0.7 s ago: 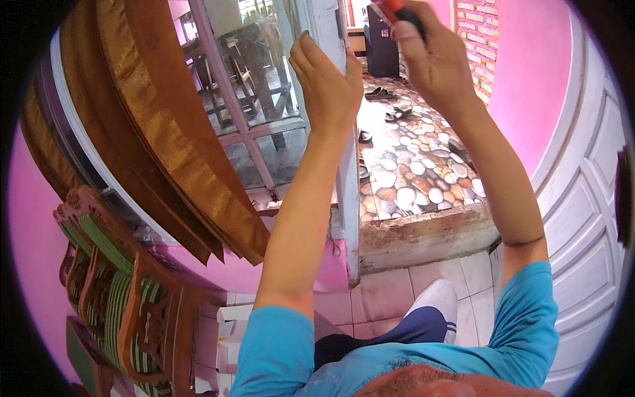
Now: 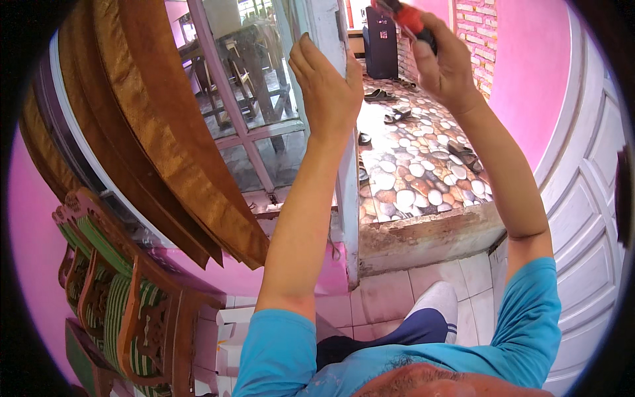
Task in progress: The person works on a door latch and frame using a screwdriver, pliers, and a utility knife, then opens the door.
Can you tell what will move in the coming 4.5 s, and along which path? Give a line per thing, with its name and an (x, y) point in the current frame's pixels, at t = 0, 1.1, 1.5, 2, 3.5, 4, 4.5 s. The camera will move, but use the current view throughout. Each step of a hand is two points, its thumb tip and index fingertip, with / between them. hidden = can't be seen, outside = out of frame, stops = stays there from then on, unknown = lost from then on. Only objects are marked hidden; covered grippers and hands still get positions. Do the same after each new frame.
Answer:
red and black utility knife: (409, 21) (409, 168) (392, 213) hidden (379, 189) stops
left hand: (351, 58)/(306, 37) (351, 41)/(302, 34) unknown
right hand: (399, 38)/(389, 15) (410, 178)/(413, 176) (394, 214)/(401, 203) (395, 242)/(397, 232) (487, 244)/(487, 250) (447, 108)/(448, 118) (499, 113)/(505, 119)

